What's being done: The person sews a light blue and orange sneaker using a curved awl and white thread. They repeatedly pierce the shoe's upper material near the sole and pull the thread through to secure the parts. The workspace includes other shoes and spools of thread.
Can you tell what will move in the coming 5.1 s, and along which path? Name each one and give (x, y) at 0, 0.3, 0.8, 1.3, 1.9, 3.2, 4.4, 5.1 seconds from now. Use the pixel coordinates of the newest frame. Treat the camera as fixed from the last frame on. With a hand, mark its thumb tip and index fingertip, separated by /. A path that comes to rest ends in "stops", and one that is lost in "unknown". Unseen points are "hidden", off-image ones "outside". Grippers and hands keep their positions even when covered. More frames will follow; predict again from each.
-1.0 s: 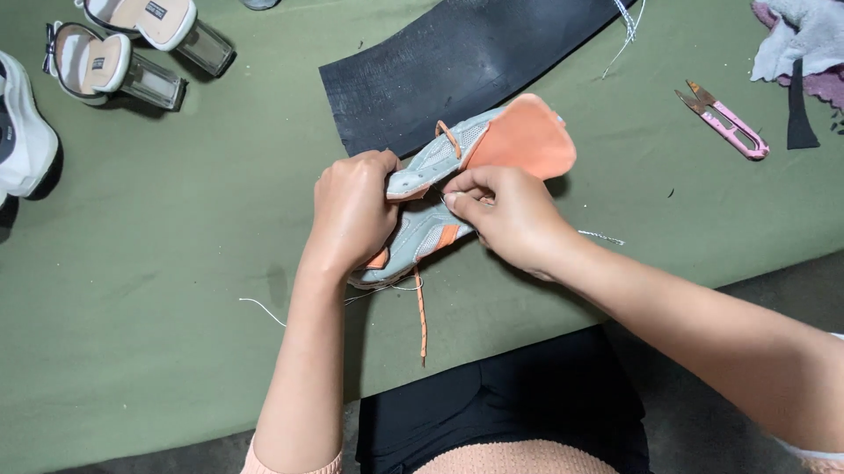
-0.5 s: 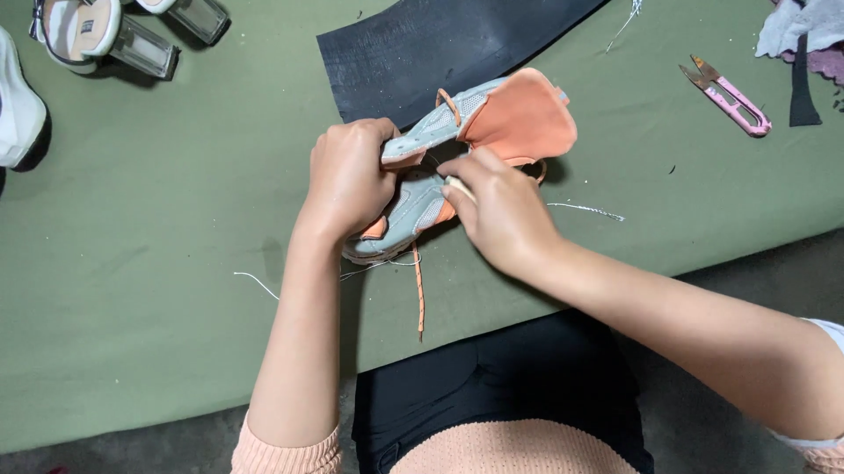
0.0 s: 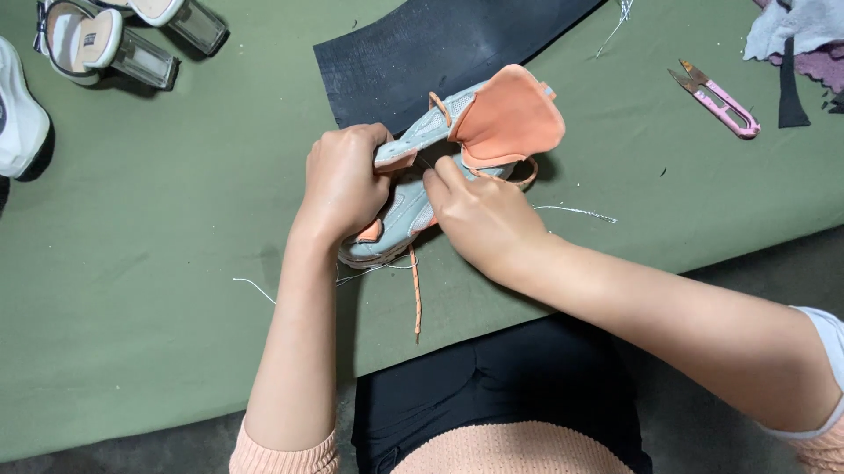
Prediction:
long black rubber strip: (446, 50) (446, 50) (446, 50) (446, 50) (446, 50) (446, 50) outside outside
left hand: (381, 170)/(390, 167) (380, 169)/(389, 166) (377, 169)/(386, 166) (373, 173)/(383, 164) (374, 176)/(384, 166) (366, 163)/(382, 160) (324, 72)/(308, 67) (281, 25)/outside
right hand: (453, 188)/(448, 193) (439, 177)/(431, 167) (435, 176)/(430, 171) (455, 190)/(444, 182) (464, 171)/(445, 169) (421, 172)/(421, 163) (439, 197)/(437, 172) (440, 198)/(433, 171)

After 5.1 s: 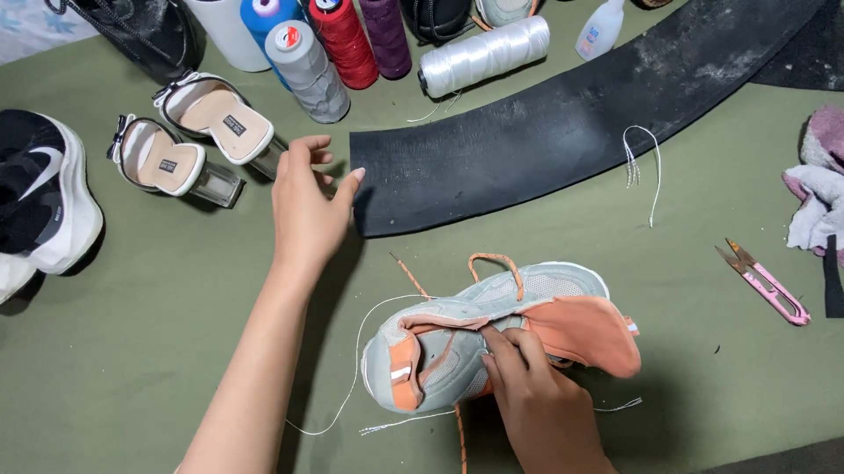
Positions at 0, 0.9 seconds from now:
light blue and orange sneaker: (493, 337) (511, 320)
left hand: (356, 176)/(329, 145) (459, 328)/(431, 324)
right hand: (493, 355)/(488, 327) (593, 60)/(640, 8)

